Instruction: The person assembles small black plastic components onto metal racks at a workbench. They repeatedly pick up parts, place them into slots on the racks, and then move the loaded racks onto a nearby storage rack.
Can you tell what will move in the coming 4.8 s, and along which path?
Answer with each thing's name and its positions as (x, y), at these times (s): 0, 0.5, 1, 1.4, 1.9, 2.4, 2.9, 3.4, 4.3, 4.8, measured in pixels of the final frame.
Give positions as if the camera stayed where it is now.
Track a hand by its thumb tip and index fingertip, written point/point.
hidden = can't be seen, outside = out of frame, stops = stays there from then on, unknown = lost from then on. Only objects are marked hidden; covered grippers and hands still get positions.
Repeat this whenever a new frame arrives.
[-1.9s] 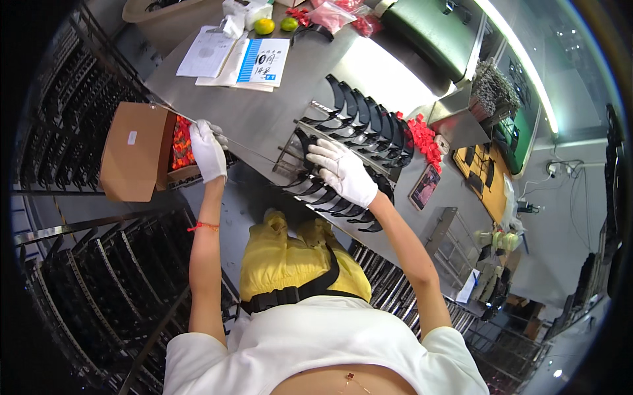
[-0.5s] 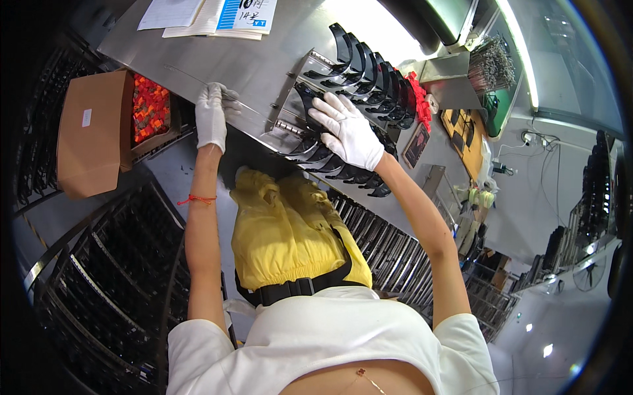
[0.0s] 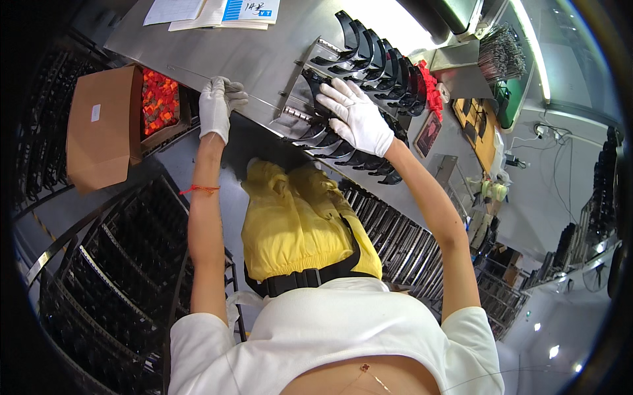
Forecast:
metal rack loaded with curved black plastic parts: (349, 101) (349, 101) (349, 101) (350, 96) (322, 94) (322, 105) (212, 317) outside hidden hidden
thin metal rod: (242, 94) (281, 108) hidden hidden hidden hidden hidden hidden hidden hidden
left hand: (218, 76)/(228, 81) (268, 96)/(269, 110) (260, 95)/(263, 104) (261, 112)/(257, 101) (254, 116)/(244, 119) (325, 126)/(333, 121) (251, 349)/(246, 341) outside unknown
right hand: (334, 122)/(321, 95) (329, 123)/(321, 95) (360, 130)/(354, 105) (412, 126)/(411, 121) (395, 157)/(395, 151) (394, 210)/(406, 208) (316, 196)/(320, 190) (268, 148)/(268, 145) (270, 156)/(277, 154) (270, 141)/(278, 140)

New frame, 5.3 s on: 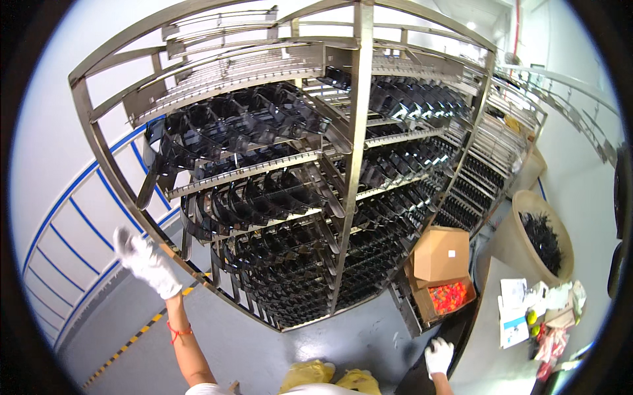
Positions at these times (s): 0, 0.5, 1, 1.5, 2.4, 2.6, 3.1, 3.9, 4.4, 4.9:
metal rack loaded with curved black plastic parts: (235, 104) (235, 104) (236, 100) (223, 116) (250, 59) (247, 62) (251, 58) hidden hidden hidden
tall wheeled steel storage rack: (321, 178) (309, 178) (314, 174) (276, 191) (288, 122) (282, 125) (283, 136) (314, 134) (374, 177) (373, 213)
left hand: (135, 240)/(120, 230) (149, 223)/(137, 221) (142, 214)/(134, 211) (240, 251)/(241, 248) (225, 152)/(228, 162) (214, 155)/(219, 167) (195, 157)/(200, 167) (195, 144)/(196, 145) (207, 187)/(210, 191) (313, 304)/(281, 283)
right hand: (430, 348)/(434, 343) (445, 174)/(454, 169) (447, 181)/(448, 180) (356, 206)/(363, 196) (355, 110)/(356, 111) (353, 116)/(354, 117) (369, 131)/(368, 137) (393, 196)/(394, 200) (359, 251)/(366, 253) (380, 284)/(382, 277)

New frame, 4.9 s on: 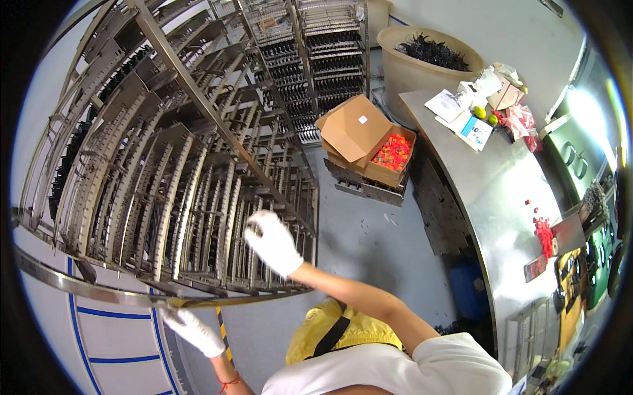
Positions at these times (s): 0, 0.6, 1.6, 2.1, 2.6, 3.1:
tall wheeled steel storage rack: (173, 178) (167, 171) (203, 160) (235, 187) (282, 199) hidden
left hand: (179, 307)/(157, 305) (165, 325)/(149, 327) (173, 315)/(174, 310) (165, 317)/(174, 322) (268, 284)/(254, 276) outside
right hand: (250, 233)/(252, 223) (237, 182)/(249, 179) (240, 194)/(247, 194) (236, 194)/(246, 191) (355, 263)/(356, 252) (529, 380)/(557, 369)

